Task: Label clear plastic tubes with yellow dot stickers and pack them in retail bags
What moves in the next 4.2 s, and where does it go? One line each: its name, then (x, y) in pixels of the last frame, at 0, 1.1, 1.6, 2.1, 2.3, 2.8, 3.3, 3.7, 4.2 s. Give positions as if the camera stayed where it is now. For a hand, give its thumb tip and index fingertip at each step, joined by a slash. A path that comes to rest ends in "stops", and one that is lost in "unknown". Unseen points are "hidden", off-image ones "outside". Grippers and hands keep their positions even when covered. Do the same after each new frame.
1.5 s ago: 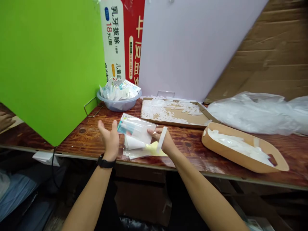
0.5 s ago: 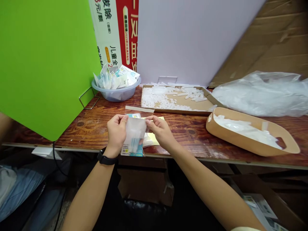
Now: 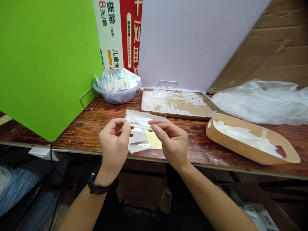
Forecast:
clear retail bag with teal and white card: (142, 121) (141, 119) (151, 118) (149, 117) (149, 118) (146, 126) (149, 145) (155, 145) (142, 129)
left hand: (130, 120)/(130, 123) (130, 127)/(132, 129) (140, 135)/(146, 135) (142, 134)/(146, 136) (142, 133)/(145, 135) (132, 128)/(134, 129) (144, 136)/(145, 135) (149, 143)/(153, 128) (132, 130)/(131, 121)
right hand: (154, 126)/(152, 130) (146, 131)/(141, 125) (141, 135)/(145, 135) (144, 132)/(149, 135) (144, 131)/(150, 135) (156, 121)/(159, 121) (146, 134)/(148, 138) (151, 128)/(153, 133) (139, 144)/(132, 135)

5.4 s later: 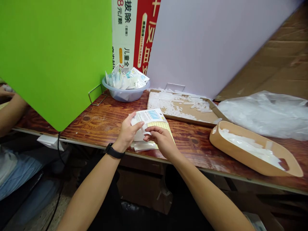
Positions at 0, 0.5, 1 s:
clear retail bag with teal and white card: (148, 121) (154, 122) (158, 123)
left hand: (144, 121)/(137, 112) (151, 124)/(141, 114) (150, 134)/(146, 117)
right hand: (148, 131)/(146, 131) (153, 126)/(152, 130) (159, 127)/(157, 131)

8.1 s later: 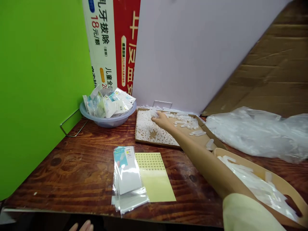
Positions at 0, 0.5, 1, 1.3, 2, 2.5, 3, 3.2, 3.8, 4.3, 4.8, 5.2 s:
bunch of clear plastic tubes: (154, 114) (146, 156) (138, 163) (136, 176) (123, 174) (145, 182) (141, 187) (144, 188) (144, 182) (144, 179) stops
right hand: (152, 119)/(152, 118) (141, 158)/(143, 157) (141, 176)/(142, 150) (142, 193)/(143, 171) (150, 142)/(150, 134) (170, 128)/(172, 127) (166, 126)/(166, 125) (168, 127)/(167, 124) (167, 124)/(166, 124) (163, 127)/(161, 126) (165, 129)/(163, 129) (168, 122)/(166, 123)

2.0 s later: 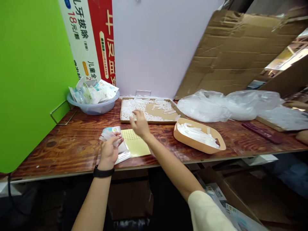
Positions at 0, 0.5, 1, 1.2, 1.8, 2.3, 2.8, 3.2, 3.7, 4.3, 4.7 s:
bunch of clear plastic tubes: (110, 136) (127, 140) (124, 143) (126, 142) (127, 140) (127, 139) (126, 139) (127, 138) (127, 139) (129, 143) (131, 142)
left hand: (121, 135)/(117, 134) (132, 148)/(131, 144) (128, 152)/(123, 148) (130, 151)/(125, 148) (130, 148)/(125, 145) (131, 147)/(125, 144) (131, 147)/(124, 143) (132, 147)/(126, 144) (132, 147)/(127, 143) (133, 150)/(131, 148) (137, 149)/(134, 146)
right hand: (130, 117)/(131, 112) (150, 111)/(152, 110) (147, 110)/(147, 109) (149, 110)/(148, 109) (147, 108)/(147, 108) (145, 111)/(143, 110) (146, 112)/(145, 113) (148, 106)/(147, 107) (144, 109)/(143, 110) (153, 109)/(153, 109) (152, 113)/(152, 112)

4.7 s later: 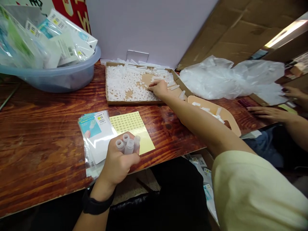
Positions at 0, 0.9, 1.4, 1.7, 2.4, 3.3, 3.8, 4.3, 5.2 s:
left hand: (139, 156)/(134, 153) (137, 156)/(130, 152) (137, 155)/(131, 150) (138, 155)/(131, 151) (139, 155)/(129, 150) (138, 155)/(130, 150) (139, 154)/(131, 150) (139, 155)/(131, 150) (136, 156)/(127, 151)
right hand: (148, 89)/(149, 87) (146, 84)/(144, 84) (143, 87)/(142, 87) (144, 87)/(144, 89) (141, 90)/(145, 88) (143, 88)/(147, 88) (153, 91)/(157, 90) unknown

